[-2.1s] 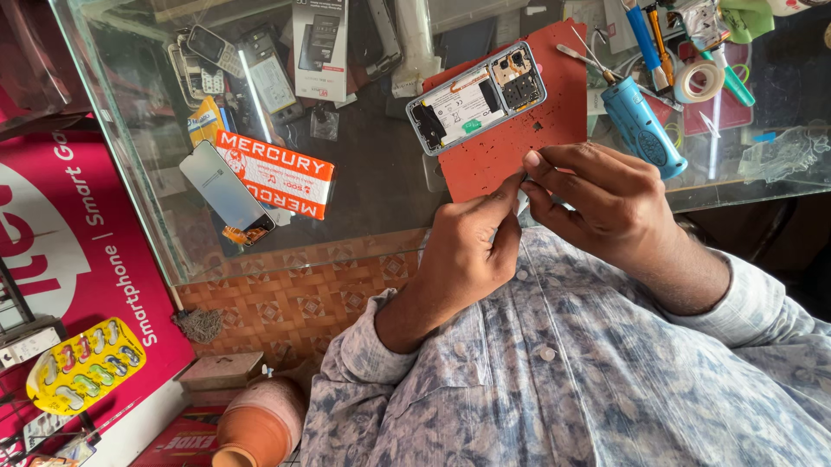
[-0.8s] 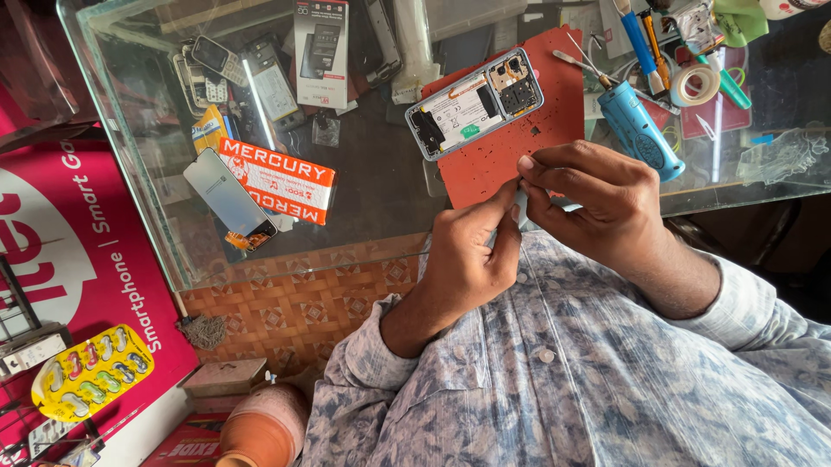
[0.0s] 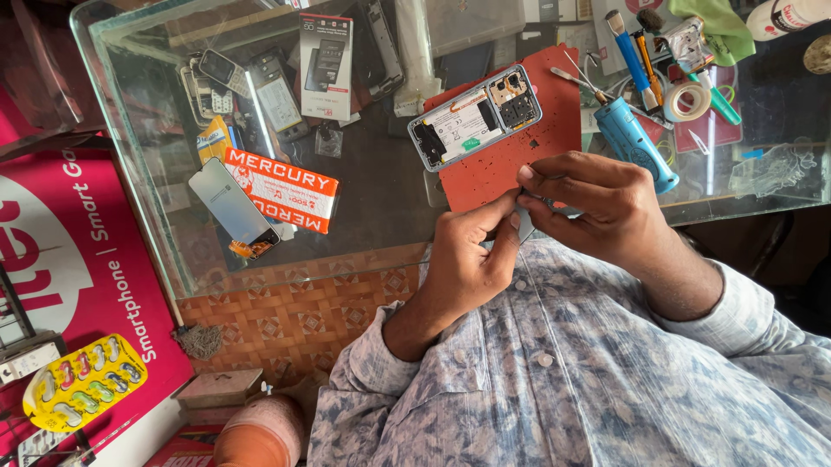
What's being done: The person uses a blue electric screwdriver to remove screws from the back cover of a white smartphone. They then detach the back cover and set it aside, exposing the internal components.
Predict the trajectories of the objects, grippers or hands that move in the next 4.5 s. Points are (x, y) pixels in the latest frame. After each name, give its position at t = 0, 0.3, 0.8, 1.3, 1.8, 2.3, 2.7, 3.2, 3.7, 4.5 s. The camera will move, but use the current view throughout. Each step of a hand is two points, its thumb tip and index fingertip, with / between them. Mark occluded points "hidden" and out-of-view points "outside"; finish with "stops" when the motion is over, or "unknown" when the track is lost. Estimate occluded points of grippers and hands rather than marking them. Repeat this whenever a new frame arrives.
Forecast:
grey phone back cover: (527, 223) (525, 221) (526, 219) (527, 219) (515, 217) (514, 215) (513, 226) (507, 238) (511, 223) (521, 217)
left hand: (516, 215)/(530, 188) (515, 212)/(529, 188) (515, 214)/(528, 181) (513, 210)/(523, 175) (509, 206)/(517, 168) (510, 208)/(519, 172) (509, 213)/(522, 199) (500, 211)/(517, 201) (501, 207)/(520, 173) (503, 211)/(522, 179)
right hand: (528, 206)/(527, 177) (525, 198)/(525, 173) (530, 198)/(527, 173) (528, 191)/(526, 171) (518, 192)/(526, 180) (519, 194)/(526, 182) (518, 196)/(533, 188) (519, 190)/(533, 184) (516, 198)/(527, 188) (543, 180)/(554, 169)

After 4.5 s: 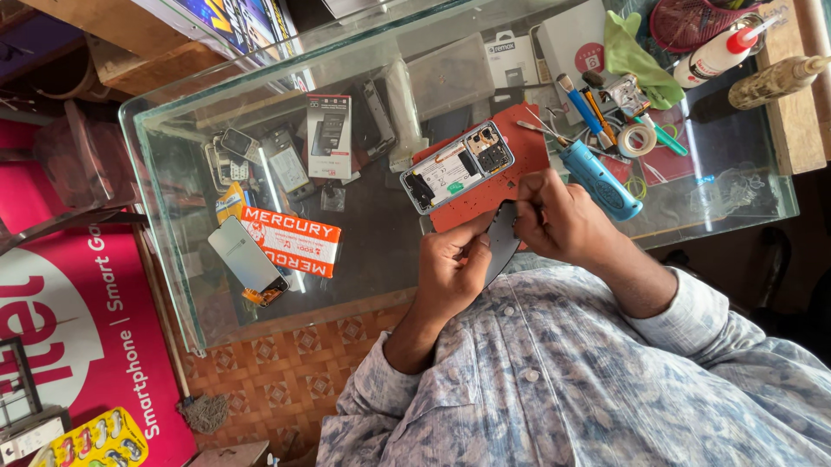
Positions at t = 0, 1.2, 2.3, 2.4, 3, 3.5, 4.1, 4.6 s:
right hand: (518, 208)/(526, 197) (506, 226)/(518, 216) (506, 224)/(516, 215) (509, 225)/(517, 216) (514, 222)/(523, 209) (507, 224)/(514, 214) (516, 219)/(530, 213) (507, 222)/(516, 217)

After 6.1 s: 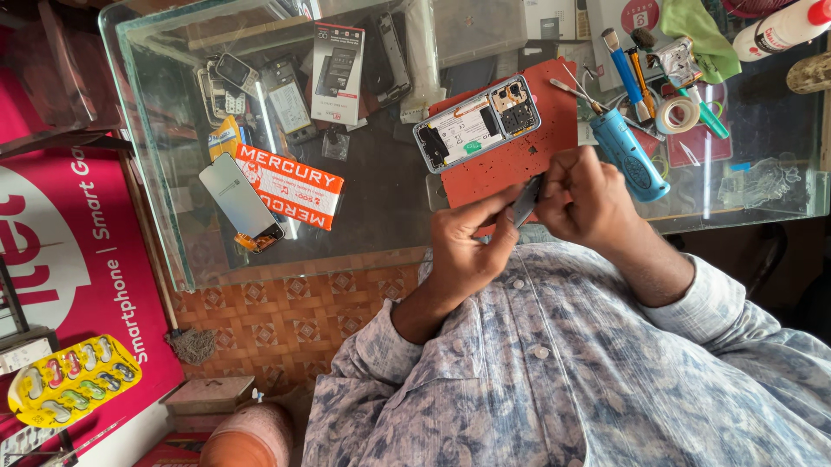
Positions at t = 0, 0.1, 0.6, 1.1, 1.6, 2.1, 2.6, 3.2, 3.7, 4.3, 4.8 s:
grey phone back cover: (523, 208) (517, 205) (475, 197) (486, 177) (422, 139) (398, 144) (383, 175) (380, 170) (378, 172) (376, 180) (377, 180)
blue electric screwdriver: (628, 154) (628, 154) (628, 154) (628, 154) (626, 142) (555, 232) stops
left hand: (509, 213)/(517, 187) (499, 202)/(502, 173) (436, 171)/(423, 145) (499, 202)/(494, 173) (468, 183)/(443, 144) (471, 192)/(431, 160) (467, 190)/(463, 149) (469, 193)/(463, 168) (470, 192)/(468, 172) (467, 196)/(468, 178) (466, 197)/(466, 179)
right hand: (554, 182)/(564, 174) (585, 178)/(576, 177) (557, 203)/(561, 154) (535, 180)/(538, 174) (616, 156)/(634, 134) (548, 252)/(552, 200) (548, 252)/(551, 202) (542, 255)/(545, 203) (542, 253)/(549, 201) stops

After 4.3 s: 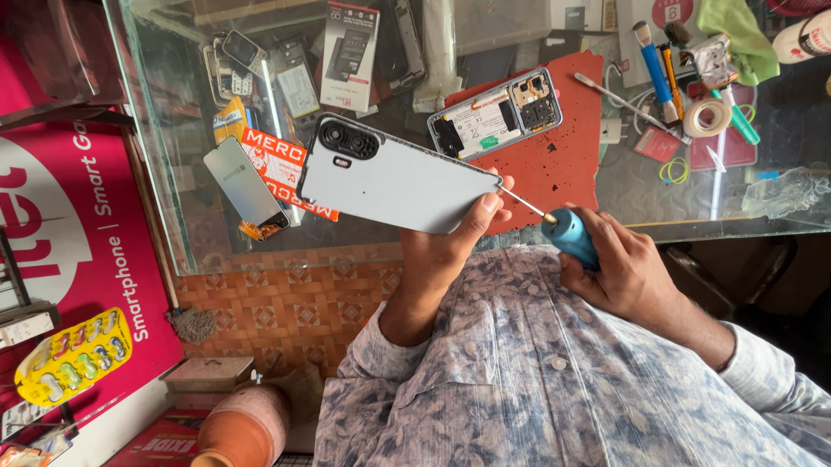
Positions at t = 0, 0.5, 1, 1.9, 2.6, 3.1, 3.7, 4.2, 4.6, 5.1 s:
grey phone back cover: (396, 175) (397, 176) (420, 152) (580, 135) (612, 117) (607, 155) (526, 181) (519, 188) (509, 200) (495, 208)
blue electric screwdriver: (573, 239) (572, 239) (584, 233) (623, 191) (650, 184) (642, 218) (588, 212) (585, 213) (573, 227) (554, 219)
left hand: (491, 197)/(492, 178) (489, 198)/(490, 180) (489, 203)/(497, 186) (470, 168)/(492, 191) (502, 192)/(508, 190) (495, 192)/(503, 192) (495, 163)/(503, 154) (496, 180)/(501, 176) (471, 179)/(473, 192) (493, 170)/(496, 133)
right hand: (564, 256)/(573, 204) (564, 255)/(573, 203) (572, 255)/(583, 201) (571, 189)/(590, 175) (596, 179)/(633, 160) (583, 199)/(636, 181) (544, 226)/(577, 188) (541, 226)/(573, 192) (541, 228)/(567, 196) (552, 241)/(555, 187)

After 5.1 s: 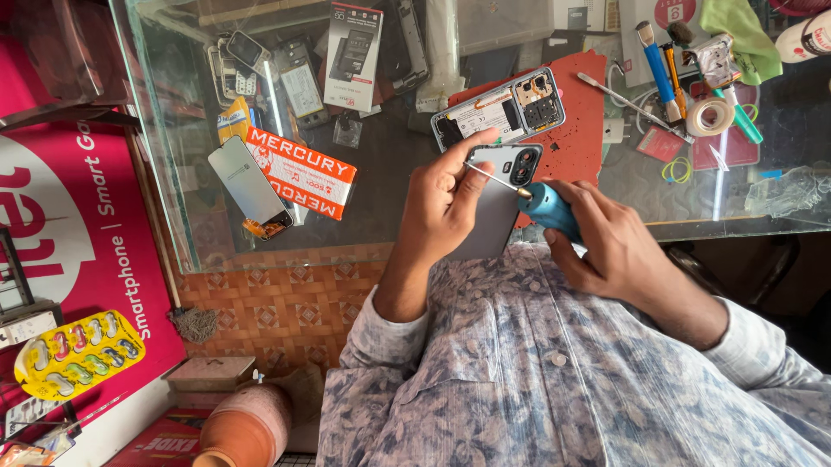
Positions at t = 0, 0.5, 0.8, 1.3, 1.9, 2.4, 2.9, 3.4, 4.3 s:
grey phone back cover: (495, 202) (505, 213) (507, 213) (511, 210) (512, 211) (515, 208) (516, 210) (516, 209) (523, 196)
blue electric screwdriver: (553, 213) (580, 207) (583, 208) (584, 208) (585, 204) (579, 209) (578, 211) (577, 212) (571, 217)
left hand: (492, 164)/(495, 128) (498, 177)/(509, 152) (506, 180)/(511, 161) (508, 175)/(516, 156) (507, 174)/(502, 202) (508, 173)/(509, 184) (508, 175)/(508, 192) (507, 176)/(513, 175) (506, 176)/(504, 150)
right hand: (552, 236)/(555, 181) (581, 224)/(588, 166) (584, 222)/(591, 170) (584, 224)/(584, 171) (582, 218)/(589, 167) (575, 222)/(588, 171) (575, 222)/(587, 172) (575, 225)/(585, 173) (561, 232)/(578, 179)

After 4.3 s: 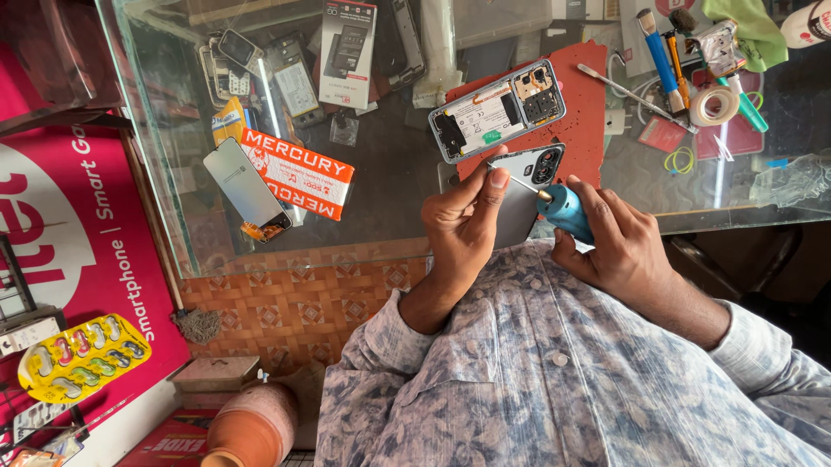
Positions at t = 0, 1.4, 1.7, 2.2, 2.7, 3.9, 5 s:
grey phone back cover: (519, 196) (523, 194) (520, 196) (522, 194) (535, 168) (535, 180) (537, 172)
left hand: (501, 176)/(499, 150) (500, 182)/(501, 159) (500, 175)/(504, 155) (498, 173)/(493, 145) (492, 166)/(486, 149) (495, 160)/(499, 134) (489, 167)/(485, 138)

